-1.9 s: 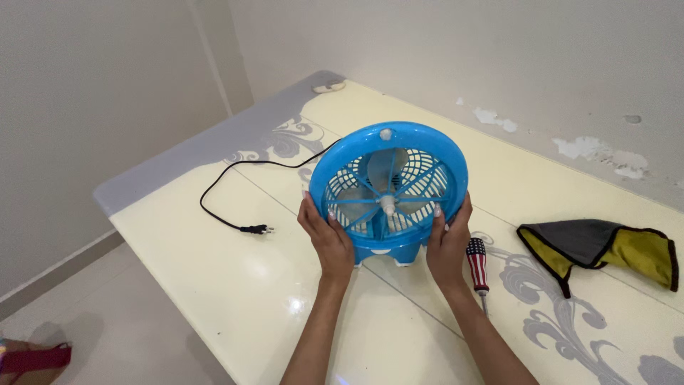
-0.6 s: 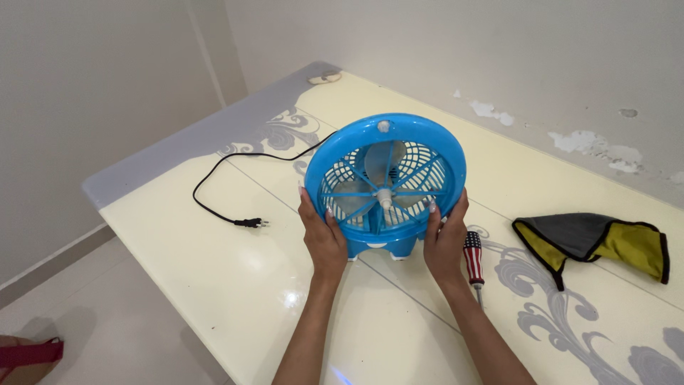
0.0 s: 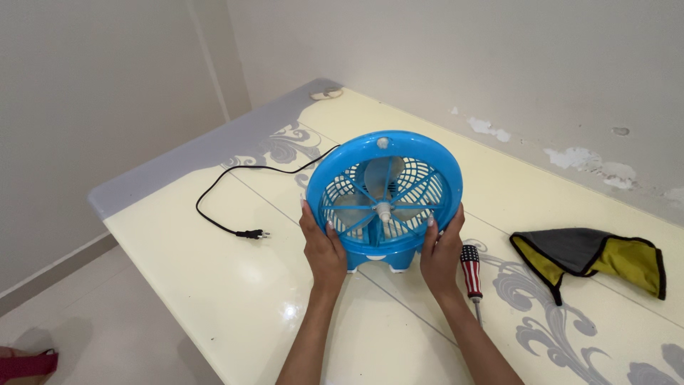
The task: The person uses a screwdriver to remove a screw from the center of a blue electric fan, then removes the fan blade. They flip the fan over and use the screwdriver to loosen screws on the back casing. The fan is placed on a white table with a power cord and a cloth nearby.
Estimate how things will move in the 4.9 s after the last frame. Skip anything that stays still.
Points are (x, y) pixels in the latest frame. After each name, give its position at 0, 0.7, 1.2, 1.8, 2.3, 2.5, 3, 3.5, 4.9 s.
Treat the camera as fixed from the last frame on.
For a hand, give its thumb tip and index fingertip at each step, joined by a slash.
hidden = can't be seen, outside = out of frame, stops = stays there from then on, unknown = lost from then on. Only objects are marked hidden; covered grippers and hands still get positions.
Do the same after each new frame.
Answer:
blue electric fan: (384, 205) (382, 205) (383, 206) (381, 202) (384, 206) (388, 211) (381, 258) (375, 261) (346, 259)
screwdriver with American flag handle: (474, 289) (474, 289) (474, 289) (474, 289) (474, 289) (474, 289) (474, 289) (474, 289) (497, 285)
left hand: (329, 223)/(304, 202) (328, 224)/(303, 203) (329, 225)/(304, 203) (321, 213)/(300, 189) (317, 203)/(302, 177) (323, 201)/(310, 174) (320, 225)/(314, 211) (371, 236)/(372, 224) (489, 304)/(486, 276)
right hand: (433, 219)/(457, 197) (431, 220)/(454, 199) (432, 219)/(453, 196) (437, 210)/(456, 190) (444, 213)/(459, 182) (448, 210)/(460, 184) (435, 228)/(443, 221) (433, 230)/(437, 222) (503, 273)/(502, 263)

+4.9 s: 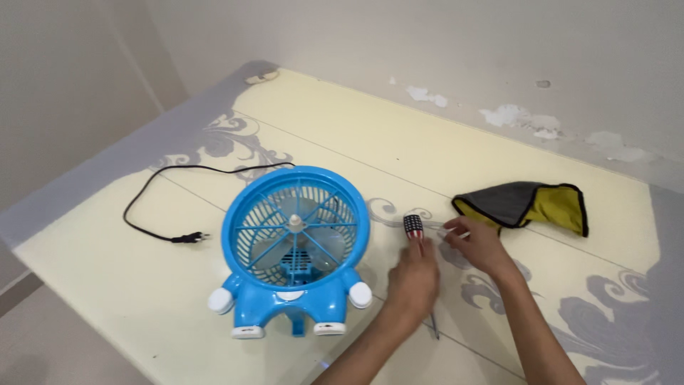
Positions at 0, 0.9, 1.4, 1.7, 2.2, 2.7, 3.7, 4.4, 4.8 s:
blue electric fan: (295, 249) (295, 249) (313, 244) (320, 242) (318, 250) (313, 250) stops
screwdriver with American flag handle: (417, 244) (440, 188) (389, 181) (342, 176) (334, 177) (328, 177) (319, 145) (309, 147) (300, 147)
left hand: (431, 265)/(427, 240) (449, 237)/(427, 195) (315, 215)/(319, 203) (280, 225)/(287, 205) (288, 237)/(286, 215) (295, 245)/(290, 220) (296, 250)/(289, 230) (301, 250)/(294, 228) (301, 250)/(294, 230)
right hand: (446, 235)/(445, 226) (436, 199)/(430, 195) (412, 157)/(405, 160) (370, 155)/(369, 157) (364, 159)/(365, 161) (362, 160)/(365, 158) (359, 133)/(371, 119) (350, 139)/(360, 122) (347, 140)/(359, 122)

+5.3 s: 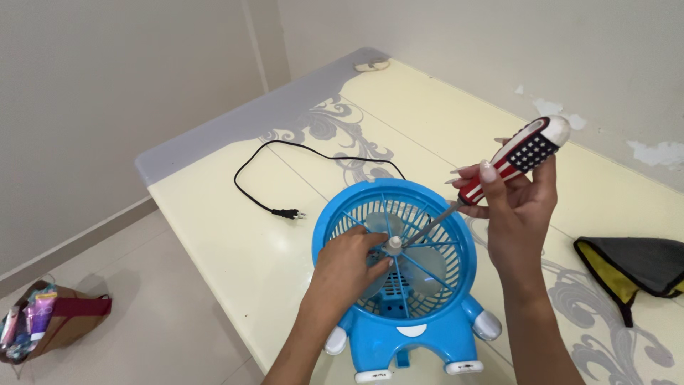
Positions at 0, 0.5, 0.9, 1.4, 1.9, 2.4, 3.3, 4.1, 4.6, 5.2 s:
screwdriver with American flag handle: (485, 182) (485, 184) (444, 187) (426, 185) (432, 187) (440, 188) (436, 183) (421, 183) (429, 184) (437, 182)
left hand: (388, 265)/(385, 241) (388, 265)/(384, 239) (390, 271)/(386, 235) (415, 233)/(424, 220) (415, 229)/(422, 219) (416, 232)/(419, 223) (422, 232)/(418, 223) (417, 230)/(420, 221) (418, 233)/(420, 225) (419, 227)/(426, 217)
right hand: (486, 163)/(503, 141) (486, 165)/(505, 141) (434, 183)/(450, 145) (419, 187)/(415, 152) (426, 188)/(424, 147) (433, 194)/(428, 146) (428, 186)/(427, 164) (421, 191)/(445, 161) (433, 185)/(423, 164) (421, 191)/(424, 165)

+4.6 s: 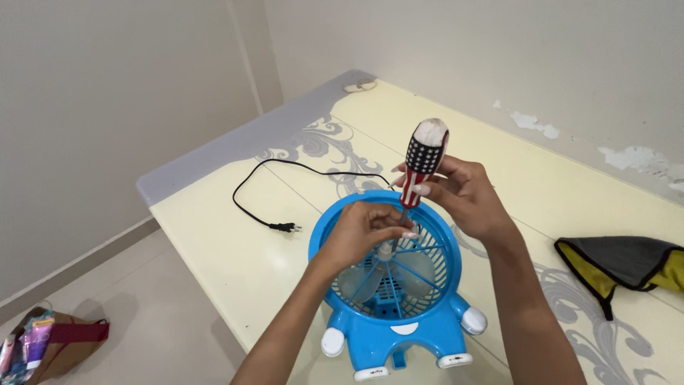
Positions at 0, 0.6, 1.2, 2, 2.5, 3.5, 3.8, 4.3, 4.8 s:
screwdriver with American flag handle: (414, 188) (421, 186) (418, 193) (438, 189) (416, 186) (418, 180) (411, 188) (428, 189) (411, 180)
left hand: (406, 235)/(408, 227) (406, 229)/(414, 220) (406, 234)/(413, 223) (413, 228)/(415, 219) (408, 229)/(410, 219) (407, 228)/(408, 213) (406, 223)/(414, 215) (412, 224)/(411, 209) (400, 225)/(407, 214)
right hand: (417, 188)/(407, 169) (405, 194)/(407, 170) (419, 199)/(409, 163) (408, 183)/(415, 178) (407, 188)/(406, 170) (410, 191)/(417, 162) (418, 200)/(402, 169) (399, 200)/(421, 174) (412, 190)/(414, 160)

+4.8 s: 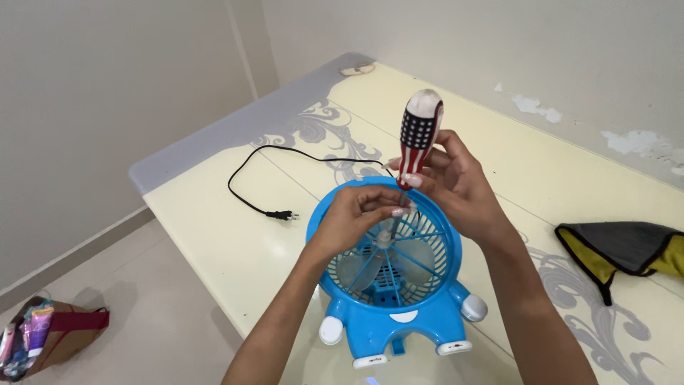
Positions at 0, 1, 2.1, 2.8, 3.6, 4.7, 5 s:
left hand: (399, 212)/(406, 200) (401, 212)/(408, 206) (402, 212)/(409, 202) (405, 215)/(405, 197) (415, 215)/(405, 207) (407, 214)/(414, 202) (406, 212)/(405, 204)
right hand: (411, 176)/(414, 145) (404, 178)/(397, 149) (417, 170)/(403, 147) (411, 174)/(419, 148) (405, 179)/(409, 154) (412, 178)/(402, 147) (408, 179)/(404, 149)

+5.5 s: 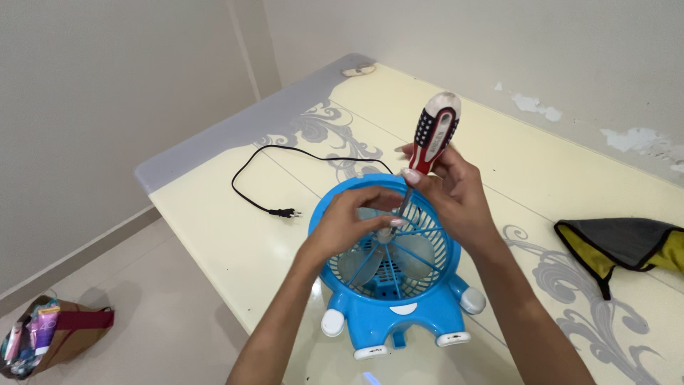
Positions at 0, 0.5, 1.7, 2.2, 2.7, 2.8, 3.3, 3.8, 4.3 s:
screwdriver with American flag handle: (420, 165) (417, 160) (412, 158) (411, 161) (421, 156) (422, 155) (408, 157) (405, 160) (420, 153)
left hand: (398, 223)/(400, 201) (382, 231)/(387, 221) (382, 231)/(388, 221) (379, 230)/(381, 224) stops
right hand: (410, 174)/(408, 152) (432, 158)/(407, 141) (418, 160)/(406, 141) (405, 170)/(424, 125) (416, 161)/(415, 143) (411, 157)/(414, 141) (407, 170)/(423, 120) (397, 176)/(424, 118) (412, 168)/(431, 117)

